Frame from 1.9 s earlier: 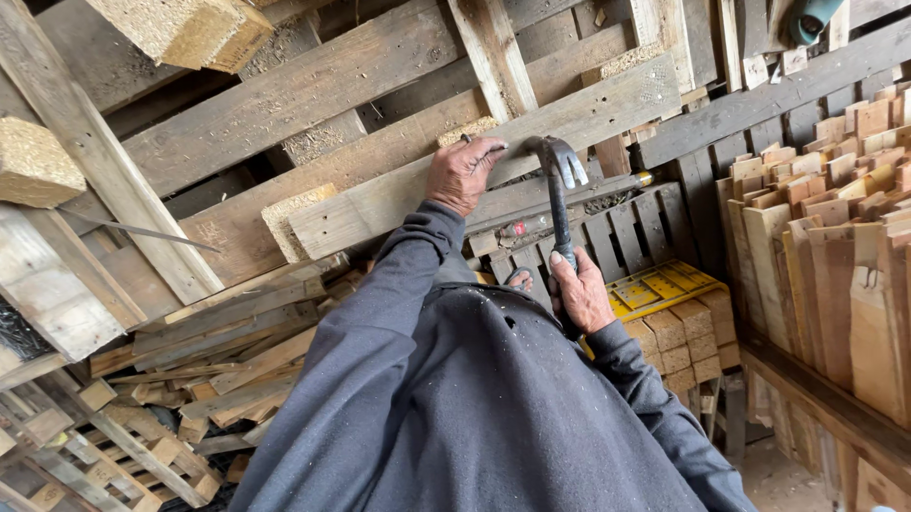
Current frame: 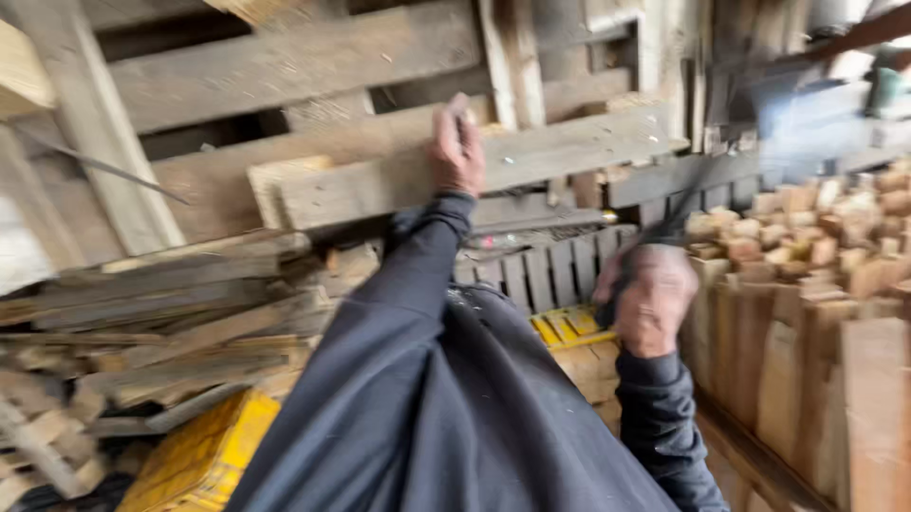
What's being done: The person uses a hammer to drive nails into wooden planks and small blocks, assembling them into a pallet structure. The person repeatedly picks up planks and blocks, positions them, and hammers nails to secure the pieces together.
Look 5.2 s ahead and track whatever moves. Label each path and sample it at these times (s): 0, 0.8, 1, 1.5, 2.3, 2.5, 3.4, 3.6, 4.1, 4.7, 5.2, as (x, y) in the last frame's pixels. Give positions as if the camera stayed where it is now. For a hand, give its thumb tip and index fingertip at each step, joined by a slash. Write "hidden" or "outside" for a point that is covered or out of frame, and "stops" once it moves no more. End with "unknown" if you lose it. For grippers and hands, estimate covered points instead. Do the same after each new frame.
claw hammer with black handle: (697, 192) (546, 218) (537, 225) (537, 234) (518, 238) (535, 253) (631, 231) (718, 393) (742, 288) (581, 291) (479, 187)
handful of nails: hidden (446, 151) (449, 198) (456, 225) (463, 183) (464, 183) hidden hidden hidden hidden (392, 126)
left hand: (465, 111)/(461, 91) (440, 122)/(450, 119) (443, 165)/(449, 168) (463, 197)/(467, 201) (478, 184)/(478, 176) (480, 185)/(478, 180) (422, 117)/(423, 112) (421, 114)/(421, 108) (421, 113)/(421, 110) (422, 109)/(424, 107) (394, 103)/(400, 100)
right hand: (639, 258)/(624, 271) (537, 262)/(534, 274) (537, 270)/(533, 282) (532, 273)/(528, 292) (514, 278)/(512, 295) (524, 301)/(520, 310) (596, 299)/(574, 316) (655, 334)/(618, 326) (727, 336)/(684, 321) (542, 304)/(536, 292) (501, 235)/(510, 245)

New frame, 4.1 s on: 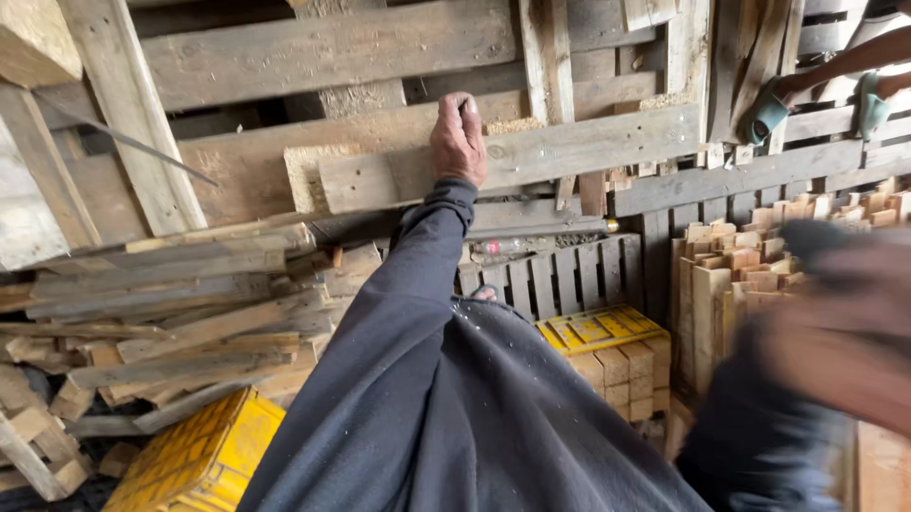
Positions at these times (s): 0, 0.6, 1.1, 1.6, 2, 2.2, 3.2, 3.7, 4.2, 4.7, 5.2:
claw hammer with black handle: (840, 249) (649, 265) (524, 174) (469, 94) stops
grey plank with blocks nailed on: (512, 156) (512, 156) (512, 156) (512, 156) (510, 141) (507, 140) (507, 148) (490, 153) (500, 147) stops
chipboard block: (307, 175) (307, 175) (307, 175) (307, 175) (329, 145) (326, 142) (343, 146) (348, 143) stops
handful of nails: hidden hidden (437, 111) (274, 170) hidden hidden hidden hidden hidden (315, 180) (310, 194)
left hand: (468, 99)/(467, 97) (470, 95)/(470, 94) (443, 87)/(446, 86) (278, 144)/(275, 130) (300, 129)/(324, 123) (299, 121)/(325, 110) (341, 181)/(301, 142) (349, 205)/(311, 133) (349, 208)/(302, 136) (335, 178)/(325, 163) (335, 185)/(326, 174)
right hand: (804, 307)/(753, 297) (591, 287)/(580, 278) (534, 227)/(542, 238) (431, 185)/(423, 123) (385, 206)/(362, 127) (384, 195)/(365, 124) (391, 230)/(403, 178) (353, 202)/(367, 127) (351, 203)/(365, 124) (350, 200)/(366, 109) (349, 196)/(361, 113)

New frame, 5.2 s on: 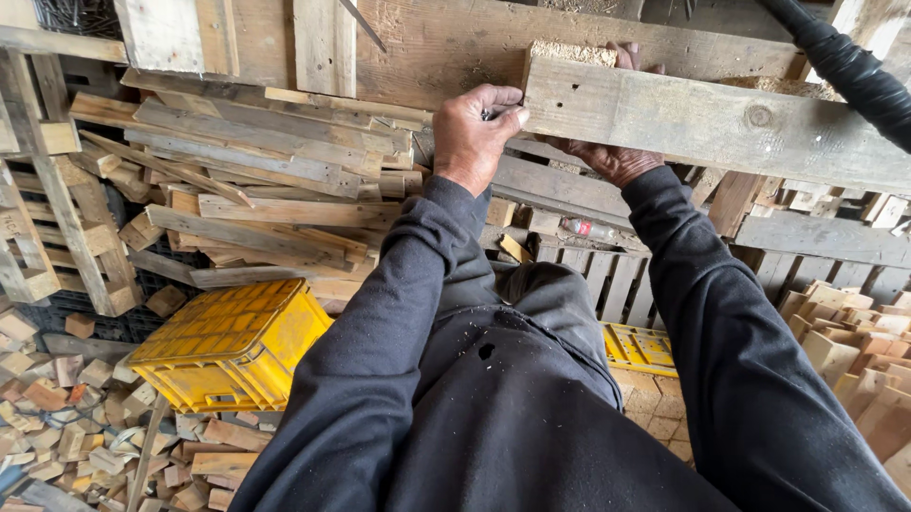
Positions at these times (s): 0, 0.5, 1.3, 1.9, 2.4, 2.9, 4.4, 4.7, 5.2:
claw hammer with black handle: (828, 50) (828, 50) (772, 13) outside (656, 221) (650, 197) (724, 182) outside outside
chipboard block: (571, 55) (570, 57) (588, 44) stops
handful of nails: (490, 114) (487, 119) (527, 67) (516, 123) (525, 290) hidden (582, 82) hidden hidden
left hand: (525, 113)/(518, 95) (522, 116)/(517, 102) (523, 25)/(537, 19) (524, 78)/(527, 94) (555, 273)/(549, 285) (552, 285)/(540, 277) (596, 62)/(600, 52) outside (527, 15)/(507, 20)
right hand: (533, 132)/(595, 30) (529, 141)/(594, 33) (797, 104)/(838, 76) (826, 94)/(851, 113) (620, 288)/(612, 291) (619, 265)/(614, 276) (680, 272)/(659, 282) (868, 399)/(807, 329) (910, 398)/(854, 347)

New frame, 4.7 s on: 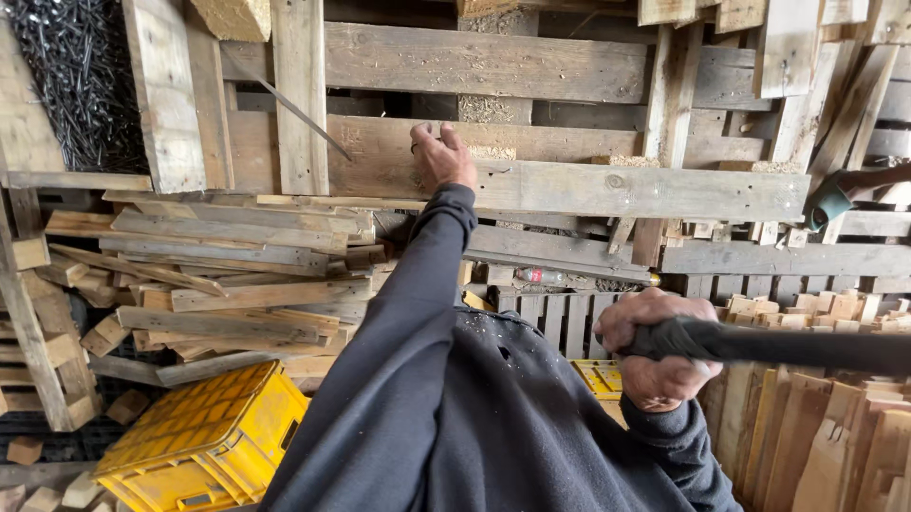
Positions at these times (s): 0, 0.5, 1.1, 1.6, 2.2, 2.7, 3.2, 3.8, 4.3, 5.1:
claw hammer with black handle: (797, 348) (798, 318) (841, 225) (795, 331) (556, 240) (549, 251) (536, 253) (534, 238) (556, 234) (770, 328)
handful of nails: hidden hidden hidden hidden (433, 174) (473, 184) (454, 187) (458, 188) hidden hidden
left hand: (441, 117)/(428, 121) (444, 134)/(431, 138) (435, 130)/(432, 125) (437, 119)/(430, 130) (450, 157)/(451, 166) (492, 184)/(491, 174) (468, 180)/(471, 174) (470, 181)/(473, 172) (447, 132)/(452, 137) (429, 134)/(441, 141)
right hand: (660, 351)/(630, 318) (677, 346)/(654, 324) (777, 291)/(747, 294) (662, 313)/(648, 274) (549, 286)/(550, 294) (543, 296)/(545, 299) (533, 301)/(536, 307) (538, 300)/(541, 313) (556, 298)/(551, 307) (641, 303)/(627, 298)

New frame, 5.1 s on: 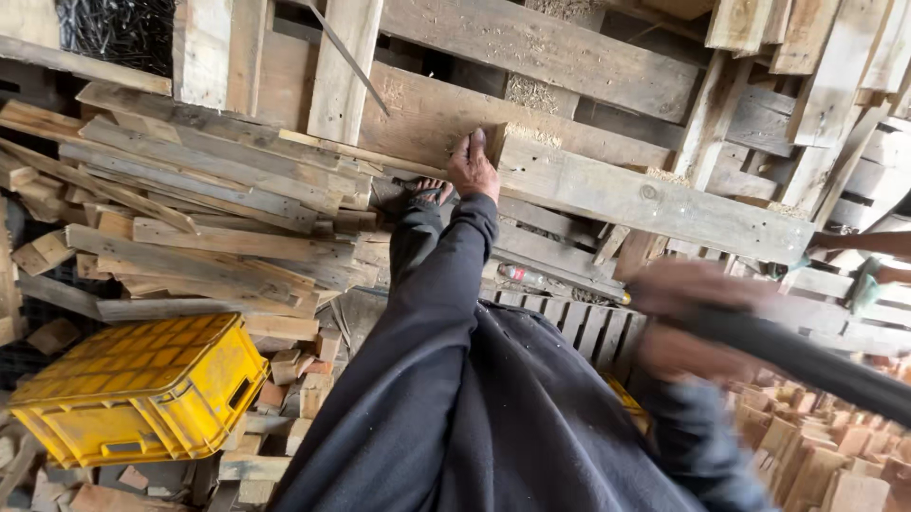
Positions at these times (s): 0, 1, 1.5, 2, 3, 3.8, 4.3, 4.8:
claw hammer with black handle: (811, 363) (594, 228) (456, 96) outside outside hidden hidden hidden
grey plank with blocks nailed on: (655, 203) (655, 203) (655, 203) (631, 199) (611, 331) (462, 434) (383, 457) outside
chipboard block: (524, 138) (524, 138) (524, 138) hidden hidden (488, 350) (423, 377) (325, 466)
handful of nails: hidden (442, 174) (229, 29) (409, 118) hidden hidden hidden hidden
left hand: (477, 113)/(484, 123) (433, 136)/(445, 135) outside (426, 111)/(429, 109) (573, 341)/(550, 323) (573, 392)/(562, 365) (459, 354)/(457, 332) (440, 424)/(437, 402)
right hand: (684, 319)/(669, 312) (572, 277)/(569, 282) (467, 158)/(476, 165) (448, 106)/(449, 98) (526, 353)/(518, 325) (462, 453)/(466, 438) (376, 458)/(387, 445) outside/(329, 511)

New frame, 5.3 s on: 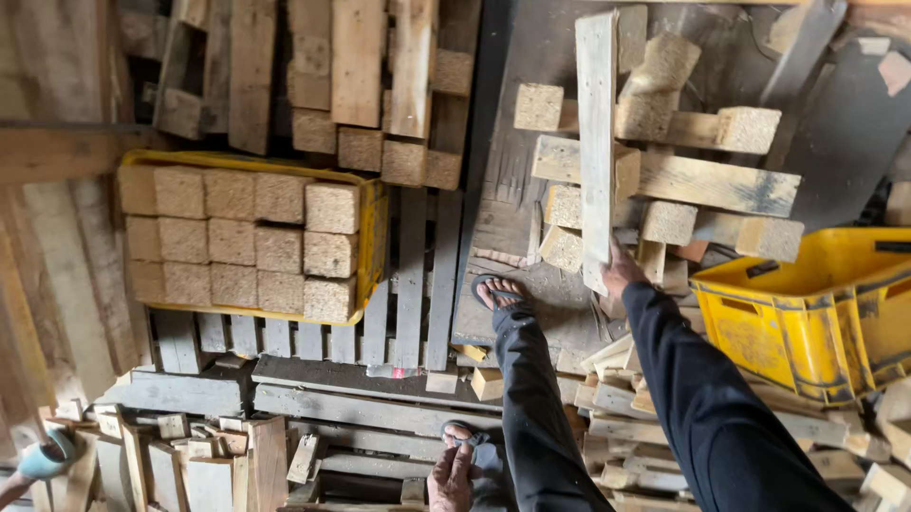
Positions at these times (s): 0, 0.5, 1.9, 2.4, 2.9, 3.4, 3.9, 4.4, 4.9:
grey plank with blocks nailed on: (596, 149) (543, 133) (591, 131) (591, 131) (591, 131) hidden hidden hidden hidden
handful of nails: hidden hidden (492, 387) outside outside outside outside hidden hidden
left hand: (473, 426)/(468, 417) (457, 418)/(468, 423) (476, 364)/(490, 358) outside outside outside outside outside outside
right hand: (588, 254)/(602, 207) (562, 235)/(587, 211) (507, 257)/(508, 237) outside outside outside outside outside outside

